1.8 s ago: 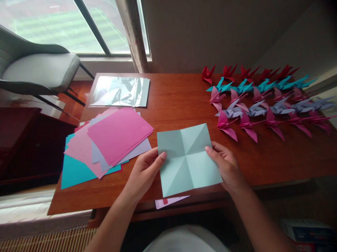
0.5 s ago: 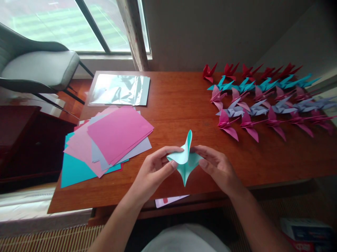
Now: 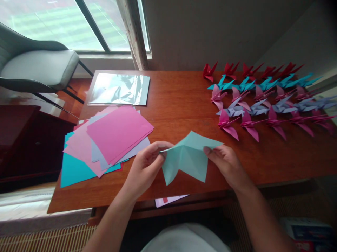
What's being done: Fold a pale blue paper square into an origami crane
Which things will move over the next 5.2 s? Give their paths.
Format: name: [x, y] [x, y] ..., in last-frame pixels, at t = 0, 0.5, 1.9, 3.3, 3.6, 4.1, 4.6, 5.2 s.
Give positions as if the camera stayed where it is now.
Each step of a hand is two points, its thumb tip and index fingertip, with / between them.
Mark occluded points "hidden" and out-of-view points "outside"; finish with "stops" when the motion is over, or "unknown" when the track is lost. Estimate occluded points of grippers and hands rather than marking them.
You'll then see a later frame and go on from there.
pale blue paper square: [187, 155] [186, 159] [182, 160] [178, 159] stops
left hand: [170, 153]/[174, 151] [169, 151]/[168, 150] [181, 160]/[183, 147] [173, 143]/[174, 127] [173, 142]/[174, 127] [174, 143]/[173, 127] [174, 145]/[176, 133] [178, 159]/[182, 146]
right hand: [202, 149]/[197, 148] [199, 146]/[199, 145] [197, 148]/[196, 143] [196, 159]/[184, 148] [193, 162]/[182, 152] [190, 163]/[180, 155] stops

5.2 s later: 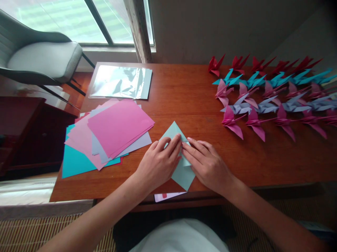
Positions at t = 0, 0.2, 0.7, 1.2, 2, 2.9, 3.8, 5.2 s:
right hand: [191, 160]/[180, 152] [191, 161]/[180, 152] [191, 161]/[181, 152] [191, 161]/[181, 152] [180, 127]/[181, 129] [181, 132]/[180, 130] [176, 121]/[180, 123] [184, 138]/[186, 135]

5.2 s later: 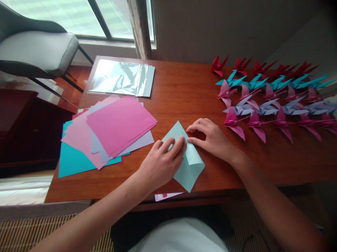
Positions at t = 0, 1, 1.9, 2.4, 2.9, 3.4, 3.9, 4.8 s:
left hand: [180, 157]/[185, 144] [181, 156]/[186, 144] [181, 157]/[186, 145] [180, 157]/[187, 144] [181, 157]/[186, 144] [181, 157]/[181, 147] [180, 157]/[181, 149] [167, 142]/[166, 138]
right hand: [187, 138]/[188, 135] [187, 136]/[192, 134] [181, 119]/[183, 120] [189, 140]/[191, 134] [177, 116]/[181, 113] [188, 143]/[190, 129] [197, 135]/[191, 128] [183, 137]/[181, 130]

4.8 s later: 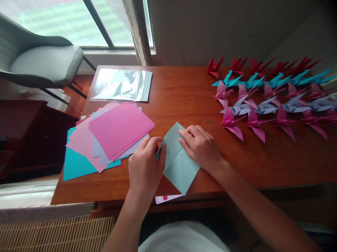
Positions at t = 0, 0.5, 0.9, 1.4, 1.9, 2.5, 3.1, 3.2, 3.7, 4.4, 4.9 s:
left hand: [164, 145]/[163, 141] [169, 159]/[174, 139] [181, 165]/[178, 142] [191, 175]/[179, 145] [193, 178]/[180, 146] stops
right hand: [181, 139]/[179, 132] [179, 139]/[178, 128] [179, 139]/[178, 127] [183, 138]/[176, 127] [183, 138]/[177, 127] [183, 138]/[177, 128] [182, 137]/[177, 127] [182, 137]/[177, 126] [182, 137]/[177, 126] [182, 135]/[178, 123] [181, 137]/[176, 128]

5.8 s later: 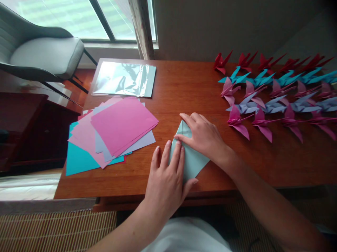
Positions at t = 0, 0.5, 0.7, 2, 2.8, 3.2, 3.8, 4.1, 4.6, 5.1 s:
pale blue paper square: [187, 154] [188, 152] [189, 153] [188, 154] [185, 155] [185, 154] [181, 154] [181, 154] [180, 155] [179, 156]
left hand: [198, 178]/[184, 147] [198, 178]/[185, 148] [197, 177]/[185, 148] [181, 163]/[184, 147] [172, 143]/[175, 135] [176, 146]/[176, 131] [175, 139]/[176, 125] [174, 139]/[175, 123] stops
right hand: [178, 135]/[181, 116] [178, 130]/[180, 117] [182, 121]/[182, 115] [191, 115]/[188, 111] [198, 137]/[198, 142] [194, 142]/[199, 142] [199, 147]/[190, 137] [198, 151]/[188, 139] [199, 154]/[184, 147] [193, 157]/[183, 151]

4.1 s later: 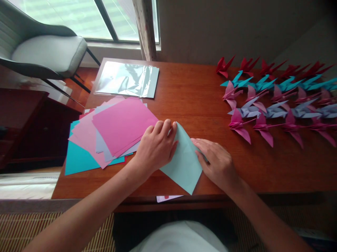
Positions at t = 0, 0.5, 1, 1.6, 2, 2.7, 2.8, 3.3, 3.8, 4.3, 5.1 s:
left hand: [176, 140]/[177, 125] [175, 140]/[177, 124] [175, 140]/[177, 123] [176, 140]/[177, 124] [176, 140]/[177, 124] [178, 152]/[180, 139] [178, 157]/[183, 144] stops
right hand: [199, 153]/[189, 142] [200, 157]/[185, 149] [194, 159]/[184, 154] [194, 159]/[183, 154] [193, 159]/[183, 154] [193, 160]/[182, 154] [193, 160]/[182, 154] [196, 155]/[187, 146] [186, 140]/[189, 140] [179, 124]/[184, 126] [185, 137]/[193, 135]

